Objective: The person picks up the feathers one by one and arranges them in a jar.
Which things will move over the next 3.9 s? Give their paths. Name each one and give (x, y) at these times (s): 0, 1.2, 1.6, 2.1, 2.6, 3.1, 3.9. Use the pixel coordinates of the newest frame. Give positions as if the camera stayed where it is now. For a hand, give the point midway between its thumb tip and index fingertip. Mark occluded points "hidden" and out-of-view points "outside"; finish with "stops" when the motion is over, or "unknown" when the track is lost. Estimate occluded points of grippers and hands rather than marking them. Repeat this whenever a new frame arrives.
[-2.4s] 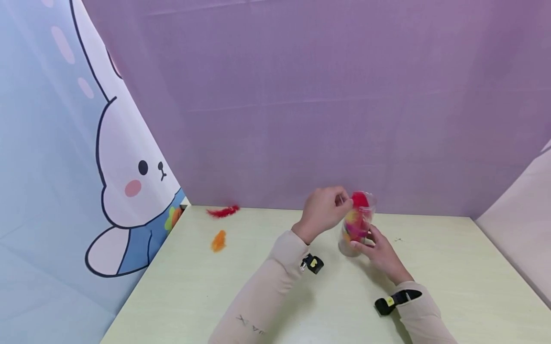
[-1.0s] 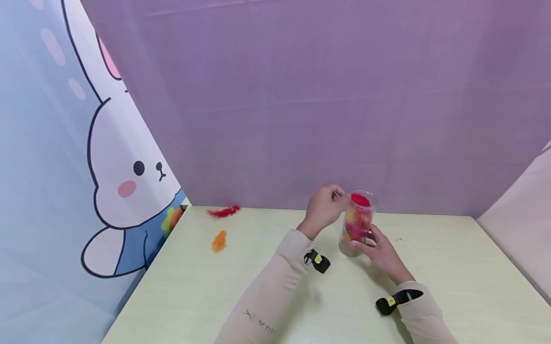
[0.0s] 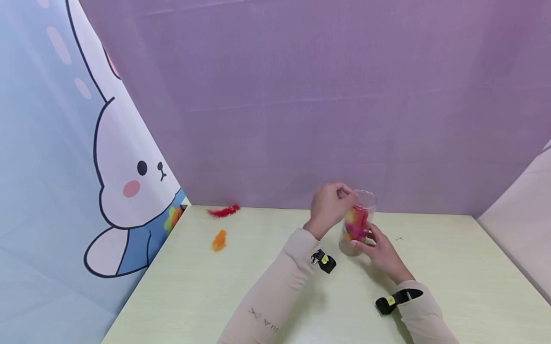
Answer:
left hand: (354, 196) (260, 220) (235, 219) (220, 229) (220, 233) (218, 239) (221, 234)

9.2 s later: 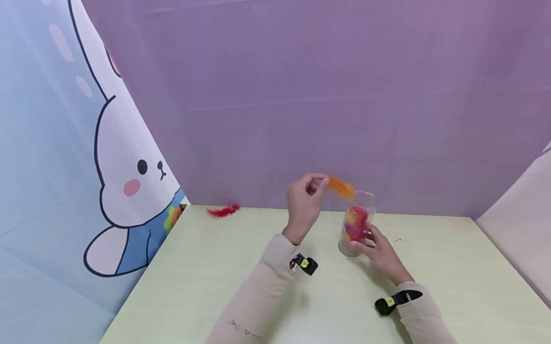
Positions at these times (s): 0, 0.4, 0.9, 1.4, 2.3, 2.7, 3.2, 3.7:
orange feather: (342, 187) (354, 189) (362, 197) (365, 200) (362, 221) stops
left hand: (328, 180) (339, 180) (352, 189) (356, 194) (350, 197) (331, 201) (299, 206) unknown

